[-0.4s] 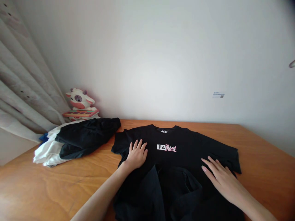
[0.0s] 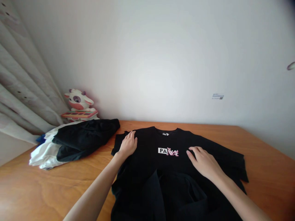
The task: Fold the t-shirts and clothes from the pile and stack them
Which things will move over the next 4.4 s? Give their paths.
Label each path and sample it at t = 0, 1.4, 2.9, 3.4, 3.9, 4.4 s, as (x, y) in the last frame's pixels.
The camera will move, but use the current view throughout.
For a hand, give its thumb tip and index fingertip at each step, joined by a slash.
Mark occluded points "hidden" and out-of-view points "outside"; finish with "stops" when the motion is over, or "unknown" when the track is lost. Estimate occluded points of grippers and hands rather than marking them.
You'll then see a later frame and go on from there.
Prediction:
black t-shirt with pink and white logo: (174, 174) (173, 172) (170, 171) (173, 170) (170, 169) (168, 170)
left hand: (136, 139)/(135, 133) (137, 139)/(135, 134) (115, 140)/(117, 136) (122, 140)/(121, 138) (119, 133)/(119, 128) (126, 124)/(130, 120)
right hand: (189, 151)/(189, 150) (175, 141)/(180, 136) (132, 142)/(137, 136) (136, 143)/(141, 136) (132, 147)/(135, 140) (125, 163)/(123, 157)

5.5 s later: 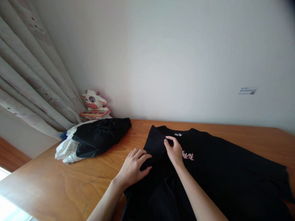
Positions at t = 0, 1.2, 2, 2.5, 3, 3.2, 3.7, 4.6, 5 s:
black t-shirt with pink and white logo: (189, 179) (191, 178) (190, 181) (185, 182) (184, 182) (183, 182) (182, 181) (183, 183) (184, 184)
left hand: (148, 164)/(151, 159) (165, 139)/(161, 134) (163, 142)/(158, 135) (159, 144)/(155, 138) (161, 144)/(155, 136) (162, 143)/(156, 136) (163, 143)/(158, 136) (172, 147)/(174, 145) (219, 182)/(215, 166)
right hand: (167, 140)/(166, 137) (174, 146)/(171, 142) (173, 149)/(168, 145) (170, 154)/(164, 149) (170, 154)/(164, 149) (177, 153)/(174, 148) unknown

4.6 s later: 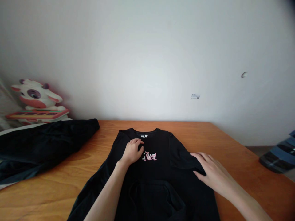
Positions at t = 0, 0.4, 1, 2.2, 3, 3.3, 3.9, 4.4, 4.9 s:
left hand: (142, 146)/(144, 144) (176, 169)/(174, 157) (158, 143)/(158, 145) (172, 166)/(176, 160) (187, 185)/(185, 180) (185, 185)/(184, 183) (159, 137)/(163, 144) (135, 144)/(134, 146) (134, 145)/(134, 142)
right hand: (194, 167)/(189, 154) (192, 161)/(191, 153) (196, 171)/(190, 163) (192, 167)/(188, 164) (169, 136)/(166, 136) (168, 135)/(164, 134) (161, 139)/(163, 134) (153, 143)/(159, 140) (150, 144)/(156, 139)

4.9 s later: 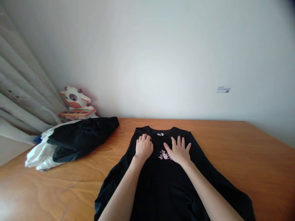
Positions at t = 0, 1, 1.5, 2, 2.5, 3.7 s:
black t-shirt with pink and white logo: (167, 177) (164, 171) (163, 175) (164, 174) stops
left hand: (150, 142)/(150, 139) (156, 139)/(152, 134) (152, 179)/(149, 171) outside/(132, 218) (119, 162)/(122, 159) (123, 155)/(124, 148)
right hand: (167, 143)/(173, 138) (171, 138)/(174, 137) (180, 159)/(180, 160) (186, 194)/(184, 181) (191, 177)/(193, 182) unknown

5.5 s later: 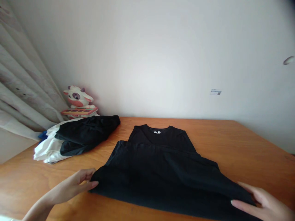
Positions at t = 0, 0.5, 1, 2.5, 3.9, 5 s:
black t-shirt with pink and white logo: hidden (161, 173) (164, 170) (161, 161) stops

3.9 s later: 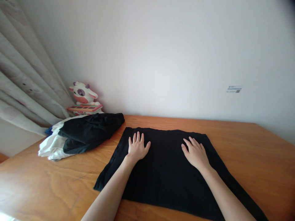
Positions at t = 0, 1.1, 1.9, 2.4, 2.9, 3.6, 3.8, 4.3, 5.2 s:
black t-shirt with pink and white logo: (168, 165) (169, 167) (168, 168) (169, 166) (178, 167) (226, 177) (239, 179) (292, 190) (291, 183)
left hand: (149, 142)/(142, 134) (166, 156)/(162, 148) (165, 159)/(165, 158) (172, 165)/(165, 154) (162, 157)/(170, 152) (156, 149)/(159, 147) (157, 149)/(159, 149) stops
right hand: (183, 145)/(184, 140) (176, 149)/(173, 144) (172, 156)/(171, 145) (174, 155)/(174, 145) (170, 162)/(171, 152) unknown

